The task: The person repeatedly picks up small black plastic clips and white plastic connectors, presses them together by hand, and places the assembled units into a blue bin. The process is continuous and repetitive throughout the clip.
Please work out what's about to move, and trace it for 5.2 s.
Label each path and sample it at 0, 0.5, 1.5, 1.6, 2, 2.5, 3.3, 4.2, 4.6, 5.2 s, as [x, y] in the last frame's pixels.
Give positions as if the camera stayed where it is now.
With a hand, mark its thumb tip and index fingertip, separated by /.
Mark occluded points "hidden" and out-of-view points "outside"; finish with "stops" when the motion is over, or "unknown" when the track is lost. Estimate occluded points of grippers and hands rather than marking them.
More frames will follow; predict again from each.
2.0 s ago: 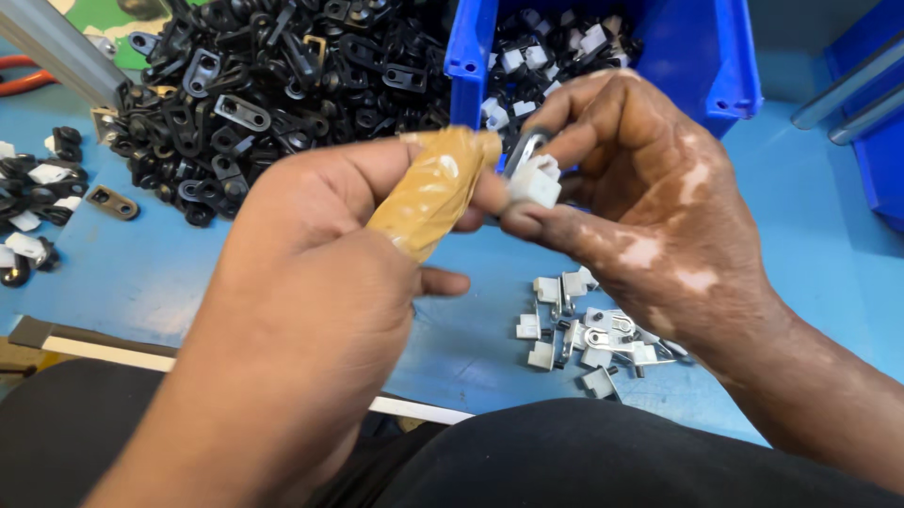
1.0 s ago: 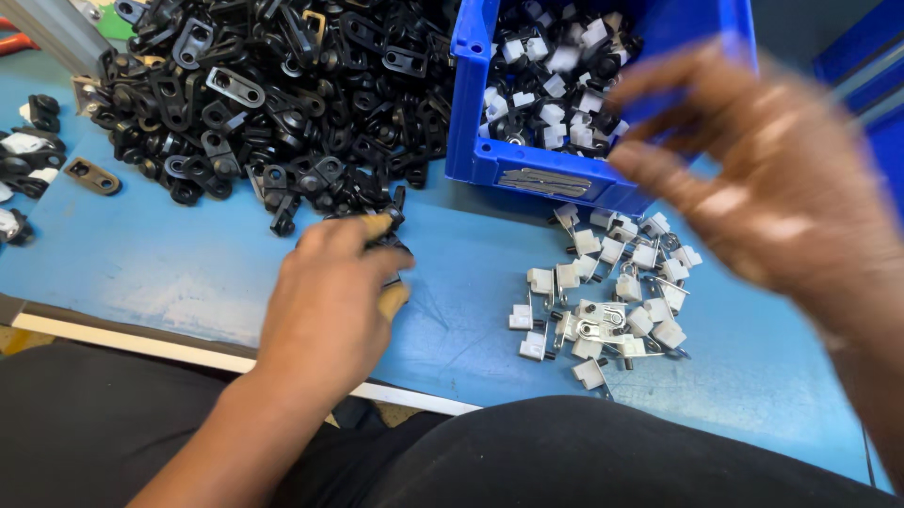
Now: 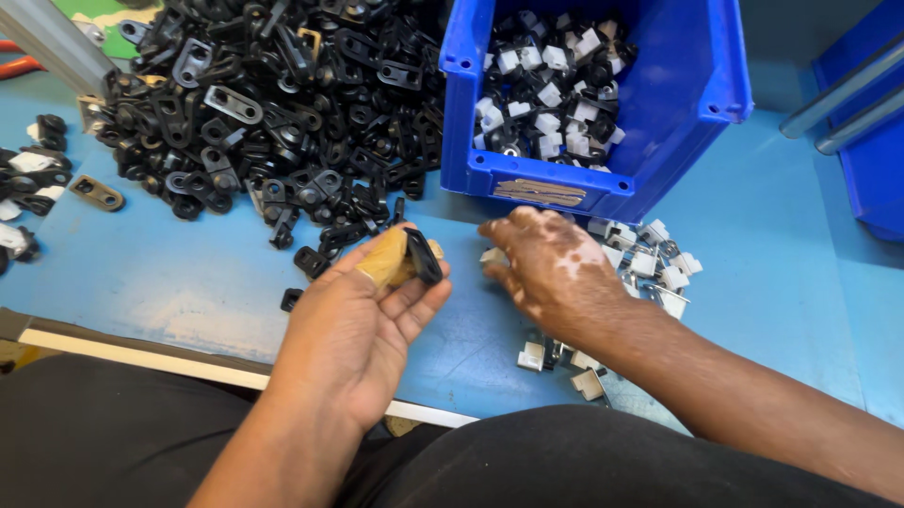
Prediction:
black plastic clip: [422, 257] [465, 227] [492, 247] [502, 187] [526, 173] [520, 131] [564, 122] hidden hidden hidden
white connector with metal tab: [496, 261] [500, 198] [533, 180] [552, 165] [589, 147] [614, 131] [559, 196] hidden hidden hidden
black plastic clip: hidden hidden hidden hidden hidden hidden hidden [318, 292] [381, 254] [469, 245]
white connector with metal tab: hidden [543, 300] [543, 300] [543, 300] [543, 300] [543, 300] [543, 300] [543, 300] [508, 240] [502, 222]
left hand: [390, 251]/[411, 230] [432, 241]/[457, 230] [505, 151]/[498, 106] [506, 129]/[514, 79] [490, 133]/[492, 114] [486, 149]/[482, 96] [497, 183]/[495, 135] [332, 300]/[307, 273] [394, 282]/[397, 249] [422, 239]/[450, 181]
right hand: [500, 267]/[491, 239] [500, 228]/[495, 188] [518, 217]/[567, 136] [523, 193]/[573, 111] [536, 163]/[575, 98] [535, 109]/[557, 121] [519, 247]/[582, 164] [531, 317]/[538, 281] [513, 249]/[494, 235] [496, 244]/[490, 219]

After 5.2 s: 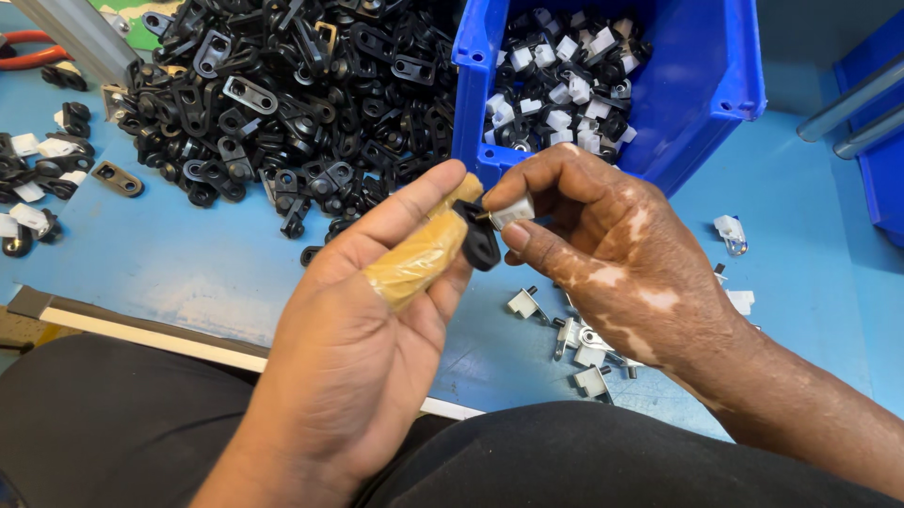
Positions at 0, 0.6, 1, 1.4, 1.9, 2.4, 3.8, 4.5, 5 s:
black plastic clip: [477, 237] [482, 234] [513, 223] [490, 179] [532, 179] [561, 123] [586, 111] hidden hidden
white connector with metal tab: [511, 213] [508, 204] [521, 176] [524, 157] [572, 133] [660, 99] [575, 175] hidden hidden
black plastic clip: hidden hidden hidden hidden hidden hidden hidden [321, 252] [411, 274]
white connector with metal tab: [523, 303] [523, 303] [523, 303] [523, 303] [523, 303] [523, 303] [523, 303] [523, 303] [518, 222]
left hand: [430, 230]/[459, 173] [444, 228]/[472, 229] [466, 210]/[482, 183] [472, 176]/[474, 118] [502, 176]/[505, 129] [521, 100]/[539, 43] [524, 134]/[532, 84] [349, 264]/[323, 234] [410, 239]/[398, 218]
right hand: [505, 237]/[499, 213] [509, 225]/[502, 184] [519, 196]/[509, 156] [520, 191]/[528, 122] [540, 178]/[605, 107] [583, 123]/[630, 86] [537, 240]/[620, 148] [525, 280]/[535, 247] [522, 238]/[509, 222]

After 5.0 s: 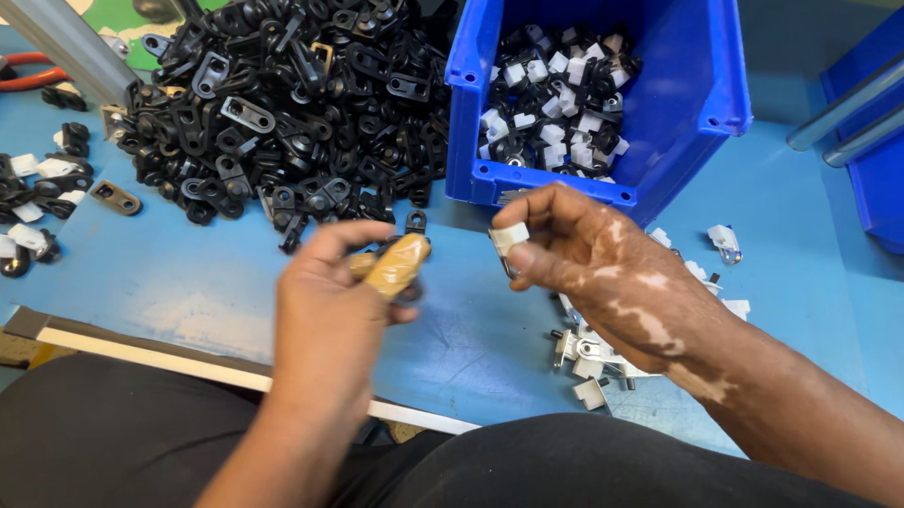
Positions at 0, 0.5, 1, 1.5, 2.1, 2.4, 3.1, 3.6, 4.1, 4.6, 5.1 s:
black plastic clip: [407, 289] [476, 208] [532, 246] [498, 235] [499, 186] [510, 163] [553, 137] [544, 108] [585, 161] [592, 170] hidden
white connector with metal tab: [510, 240] [528, 195] [525, 188] [536, 181] [536, 169] [579, 141] [641, 135] [614, 192] [591, 224] [610, 210] hidden
left hand: [405, 255]/[394, 234] [452, 218]/[487, 228] [498, 233]/[493, 190] [461, 201]/[465, 163] [494, 124]/[491, 94] [481, 166]/[468, 130] [494, 183]/[484, 139] [578, 87]/[540, 31] [532, 174]/[531, 153] [525, 233]/[531, 152] [392, 262]/[372, 238]
right hand: [515, 254]/[502, 238] [531, 219]/[540, 168] [526, 205]/[507, 171] [516, 212]/[564, 142] [518, 192]/[556, 124] [540, 183]/[583, 110] [582, 143]/[593, 111] [546, 189]/[601, 148] [549, 270]/[624, 168] [557, 249]/[617, 165] [572, 290]/[570, 260]

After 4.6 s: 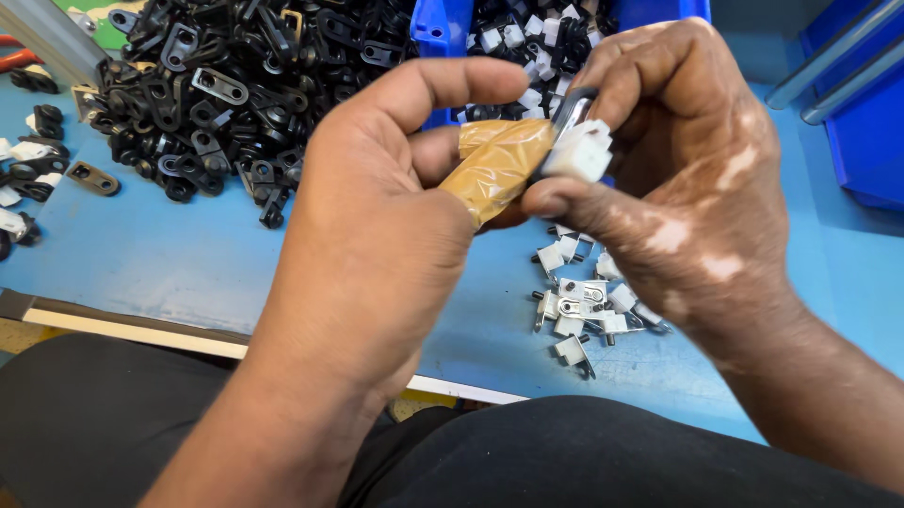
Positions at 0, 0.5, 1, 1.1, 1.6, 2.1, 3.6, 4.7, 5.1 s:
black plastic clip: hidden hidden hidden hidden hidden [331, 250] [446, 186] [459, 173] [478, 120]
white connector with metal tab: [551, 258] [551, 258] [539, 233] [533, 217] [523, 209] [516, 218] [476, 160] hidden [470, 75]
left hand: [499, 194]/[504, 108] [374, 239]/[352, 215] [382, 262]/[345, 222] [386, 267]/[349, 228] [401, 235]/[379, 220] [357, 269]/[341, 256] [421, 183]/[471, 196] [442, 138]/[445, 90] [448, 124]/[439, 99]
right hand: [527, 203]/[592, 115] [557, 261]/[556, 231] [535, 253]/[531, 219] [527, 235]/[527, 210] [514, 222]/[509, 206] [517, 235]/[507, 219] [492, 190]/[483, 127] [475, 179]/[518, 99] [486, 121]/[538, 59]

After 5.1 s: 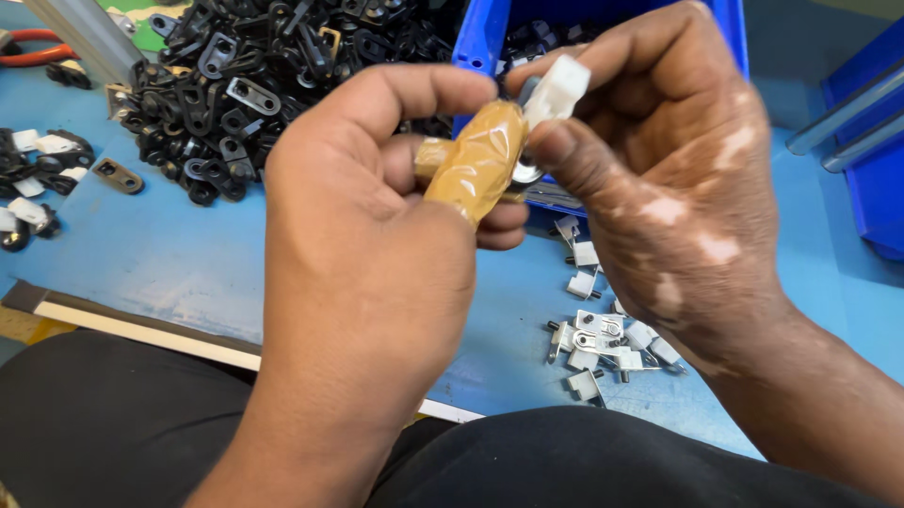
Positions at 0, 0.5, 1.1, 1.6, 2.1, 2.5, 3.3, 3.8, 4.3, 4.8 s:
black plastic clip: [527, 134] [525, 108] [552, 62] [576, 78] [596, 92] [562, 101] hidden hidden hidden hidden
white connector with metal tab: [555, 93] [591, 74] [660, 51] [558, 130] [597, 142] [582, 130] hidden hidden hidden hidden
black plastic clip: hidden hidden hidden hidden hidden hidden [449, 232] [450, 262] [477, 210] [532, 210]
white connector with metal tab: hidden hidden hidden hidden hidden hidden hidden [501, 269] [506, 182] [520, 161]
left hand: [498, 136]/[489, 112] [465, 137]/[448, 94] [522, 79]/outside [502, 112]/[502, 43] [528, 149]/[525, 119] [510, 142]/[489, 85] [459, 244]/[448, 217] [425, 272]/[442, 224] [439, 203]/[465, 205] [491, 197]/[506, 151]
right hand: [537, 135]/[587, 80] [553, 111]/[596, 62] [586, 24]/[607, 30] [516, 192]/[586, 80] [563, 215]/[631, 122] [537, 188]/[610, 108] [553, 375]/[581, 272] [499, 298]/[518, 243] [508, 213]/[509, 159] [528, 187]/[518, 154]

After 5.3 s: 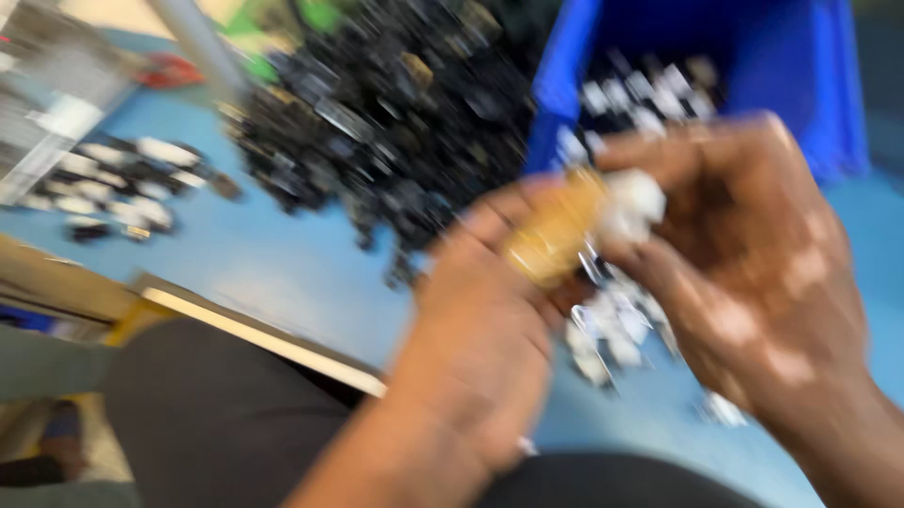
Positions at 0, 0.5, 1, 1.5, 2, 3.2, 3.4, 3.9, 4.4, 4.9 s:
black plastic clip: [598, 262] [566, 239] [597, 197] [634, 179] [676, 159] [734, 197] [731, 256] hidden hidden hidden
white connector with metal tab: [629, 206] [599, 213] [661, 158] [737, 186] [725, 203] [750, 218] [788, 270] hidden hidden hidden
black plastic clip: hidden hidden hidden hidden hidden hidden hidden [485, 296] [535, 303] [603, 312]
white connector with metal tab: hidden hidden hidden hidden hidden hidden hidden hidden [633, 297] [629, 275]
left hand: [554, 235]/[558, 177] [540, 205]/[542, 199] [556, 227]/[564, 159] [617, 225]/[608, 147] [664, 164]/[650, 108] [719, 175]/[697, 136] [708, 219]/[696, 197] [490, 317]/[490, 283] [510, 299]/[512, 282] [585, 282]/[587, 271]
right hand: [599, 229]/[651, 155] [584, 242]/[623, 181] [627, 198]/[704, 124] [671, 211]/[699, 172] [687, 207]/[703, 162] [744, 301]/[805, 220] [742, 317]/[773, 225] [620, 352]/[612, 299] [624, 312]/[639, 290] [643, 296]/[638, 262]

